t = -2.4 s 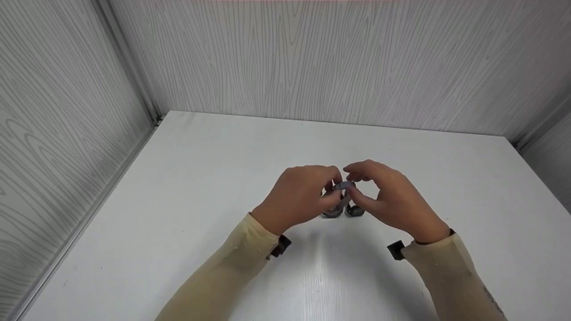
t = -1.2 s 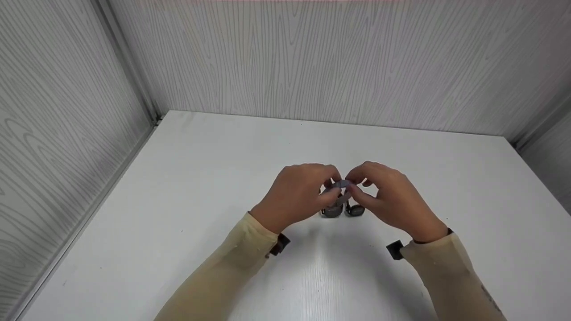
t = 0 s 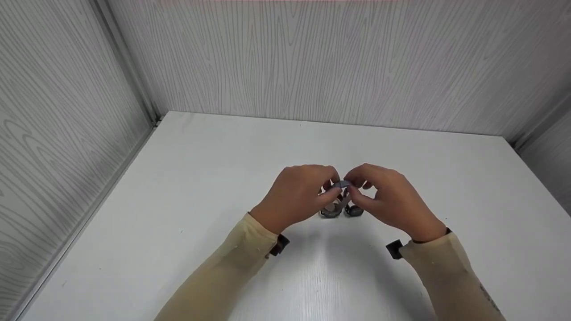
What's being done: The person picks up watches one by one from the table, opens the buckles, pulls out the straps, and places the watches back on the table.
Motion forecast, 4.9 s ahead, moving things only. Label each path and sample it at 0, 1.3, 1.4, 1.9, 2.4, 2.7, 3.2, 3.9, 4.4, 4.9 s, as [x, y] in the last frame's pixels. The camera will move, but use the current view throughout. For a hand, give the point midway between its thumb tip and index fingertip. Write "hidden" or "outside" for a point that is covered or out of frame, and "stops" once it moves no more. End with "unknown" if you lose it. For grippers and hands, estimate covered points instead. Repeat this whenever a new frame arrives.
left hand: [333, 183] [332, 182] [332, 182] [328, 182] [334, 182] [331, 185] [328, 194] [333, 185] [332, 184] [338, 189]

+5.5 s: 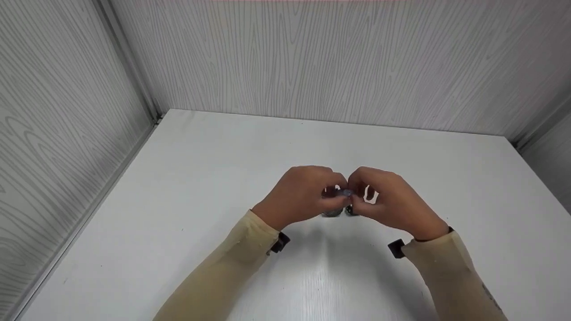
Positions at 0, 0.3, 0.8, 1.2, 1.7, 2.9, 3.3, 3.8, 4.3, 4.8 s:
gray smartwatch: [339, 200] [339, 202] [338, 210] [339, 209] [339, 213] [336, 210] [338, 208] [340, 206] [335, 209] [333, 211]

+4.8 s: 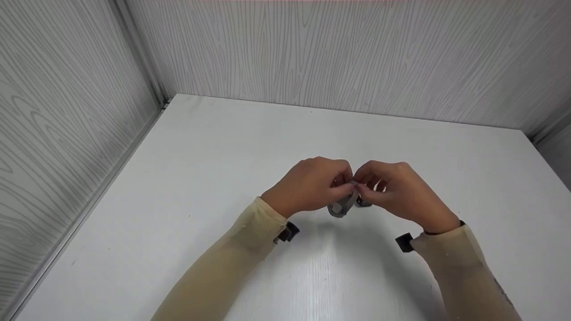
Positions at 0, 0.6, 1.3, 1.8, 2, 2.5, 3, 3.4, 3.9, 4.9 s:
left hand: [346, 184] [346, 190] [350, 180] [348, 174] [347, 178] [346, 182] [346, 183] [351, 172] [347, 181] [346, 180]

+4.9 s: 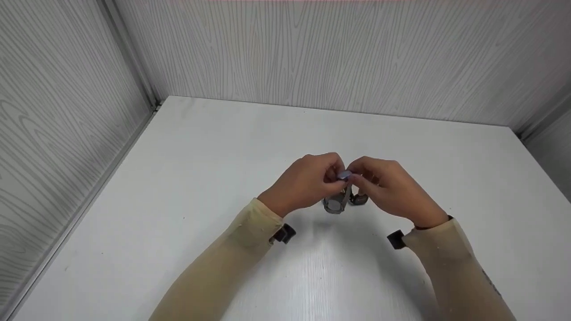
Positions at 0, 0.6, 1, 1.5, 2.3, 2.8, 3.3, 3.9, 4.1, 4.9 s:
left hand: [339, 178] [343, 177] [342, 178] [341, 181] [337, 186] [343, 184] [336, 181] [345, 180] [346, 187] [350, 175]
right hand: [343, 176] [348, 173] [349, 175] [349, 178] [345, 185] [353, 179] [357, 176] [354, 181] stops

